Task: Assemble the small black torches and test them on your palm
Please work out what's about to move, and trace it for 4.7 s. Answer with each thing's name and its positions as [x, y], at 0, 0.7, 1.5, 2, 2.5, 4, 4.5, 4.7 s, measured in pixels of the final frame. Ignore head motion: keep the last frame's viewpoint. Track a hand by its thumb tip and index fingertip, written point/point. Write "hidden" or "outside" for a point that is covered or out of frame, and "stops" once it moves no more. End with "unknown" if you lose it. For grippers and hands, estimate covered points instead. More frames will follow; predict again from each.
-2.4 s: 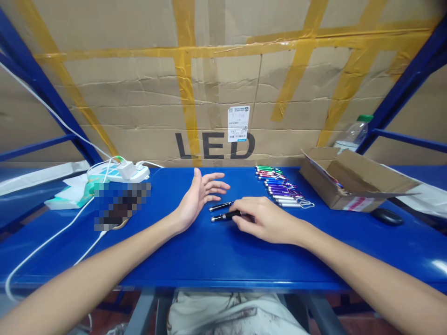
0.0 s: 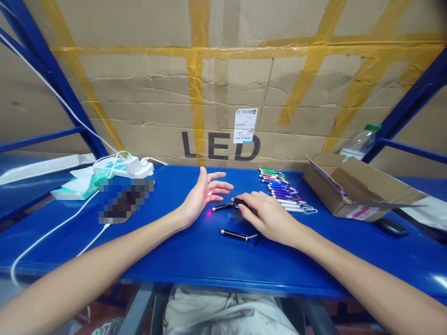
small black torch: [242, 203] [246, 202] [248, 201] [248, 199] [244, 208] [240, 209] [237, 212] [235, 213]
right hand: [239, 206]/[234, 206] [241, 204]/[236, 203] [242, 203]/[237, 202] [243, 201]/[238, 202] [239, 210]/[233, 208] [238, 214]/[228, 212] [236, 218]/[222, 209] [236, 218]/[222, 207]

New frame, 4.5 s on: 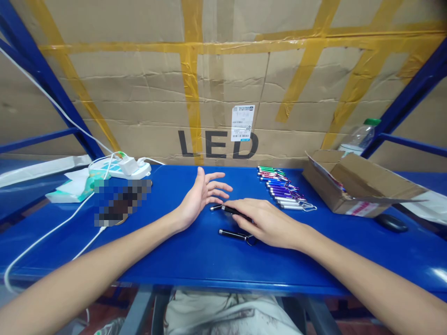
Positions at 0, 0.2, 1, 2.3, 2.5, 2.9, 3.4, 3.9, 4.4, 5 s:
small black torch: [235, 211] [233, 212] [231, 217] [229, 222] stops
small black torch: [219, 207] [219, 207] [219, 207] [228, 212] [230, 209] [231, 203] [235, 200] stops
right hand: [234, 218]/[220, 209] [233, 218]/[220, 206] [233, 221]/[222, 218] [234, 215]/[233, 213] [237, 211]/[236, 211] [237, 206]/[229, 206] [240, 203]/[240, 209] [239, 199]/[232, 193] [237, 204]/[230, 203] [238, 202]/[230, 199]

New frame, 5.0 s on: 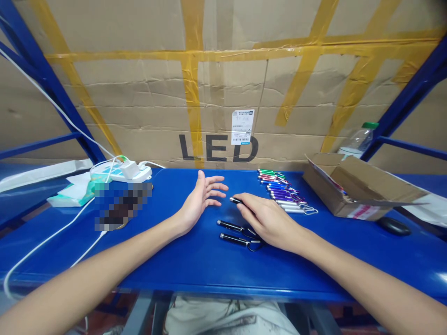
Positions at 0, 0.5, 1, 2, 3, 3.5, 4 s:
small black torch: [237, 201] [242, 196] [243, 194] [241, 202] [241, 207] [243, 212] [242, 211]
right hand: [239, 206]/[231, 203] [242, 201]/[236, 198] [243, 199]/[234, 196] [240, 206]/[235, 206] [239, 209]/[235, 209] [239, 212]/[235, 215] [239, 213]/[235, 215]

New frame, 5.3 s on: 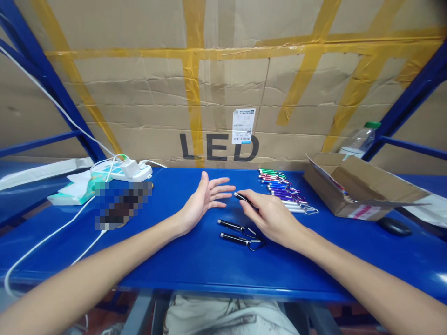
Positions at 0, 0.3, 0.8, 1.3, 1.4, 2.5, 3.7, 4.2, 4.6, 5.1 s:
small black torch: [245, 200] [245, 200] [244, 203] [243, 207] [243, 207] [244, 205] [245, 204] [238, 207] stops
right hand: [242, 202]/[237, 203] [242, 203]/[237, 204] [240, 205]/[235, 203] [239, 209]/[235, 209] [239, 210]/[235, 210] [240, 206]/[238, 208] [241, 204]/[237, 205] [237, 208]/[233, 212] [238, 213]/[231, 215] [237, 214]/[229, 213]

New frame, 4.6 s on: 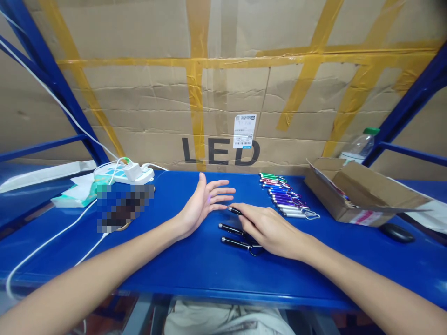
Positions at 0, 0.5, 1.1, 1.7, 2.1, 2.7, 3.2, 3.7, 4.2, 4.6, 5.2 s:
small black torch: [235, 244] [235, 244] [235, 244] [235, 244] [235, 244] [236, 228] [238, 217] [237, 216] [233, 212] [230, 213] [227, 212]
small black torch: [232, 230] [232, 230] [232, 230] [232, 230] [232, 230] [233, 224] [236, 215] [234, 212] [230, 208] [228, 209] [225, 208]
small black torch: [237, 212] [238, 213] [240, 221] [239, 219] [238, 218] [234, 220] [237, 211] [235, 209] [231, 206] [229, 206] [227, 205]
left hand: [206, 169]/[231, 181] [205, 169]/[232, 181] [206, 170]/[232, 182] [207, 170]/[233, 183] [206, 170]/[230, 182] [229, 190]/[231, 195] [233, 220]/[232, 209] [230, 217]/[232, 208] [222, 210]/[228, 203] [227, 213]/[231, 205] [225, 212]/[225, 203]
right hand: [239, 217]/[232, 219] [239, 218]/[231, 217] [238, 225]/[230, 228] [238, 223]/[229, 221] [240, 221]/[233, 218] [235, 232]/[232, 221] [237, 222]/[244, 216] [243, 220]/[236, 213] [250, 218]/[243, 213] [247, 215]/[247, 215] [243, 216]/[240, 216]

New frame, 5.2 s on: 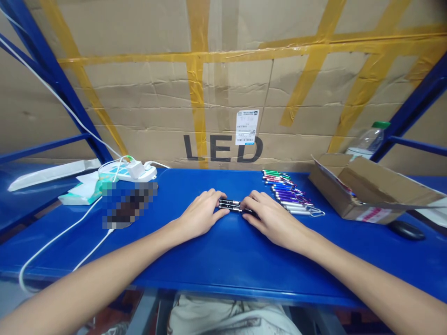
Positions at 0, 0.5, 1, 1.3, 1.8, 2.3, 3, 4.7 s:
small black torch: [230, 209] [230, 208] [230, 209] [230, 208] [228, 206] [224, 201] [198, 182] [194, 174]
small black torch: [228, 206] [228, 205] [228, 205] [228, 204] [227, 202] [222, 198] [198, 179] [194, 171]
small black torch: [229, 202] [229, 201] [229, 201] [229, 201] [228, 199] [224, 195] [200, 177] [195, 169]
left hand: [228, 210]/[228, 201] [228, 208]/[228, 197] [229, 209]/[232, 202] [229, 208]/[232, 202] [226, 206]/[229, 200] [219, 202]/[222, 196] [192, 181]/[196, 178] [218, 194]/[221, 186]
right hand: [246, 213]/[243, 213] [247, 212]/[242, 209] [246, 212]/[240, 210] [246, 211]/[238, 208] [246, 210]/[240, 207] [246, 210]/[241, 206] [247, 210]/[244, 207] [302, 215]/[296, 208]

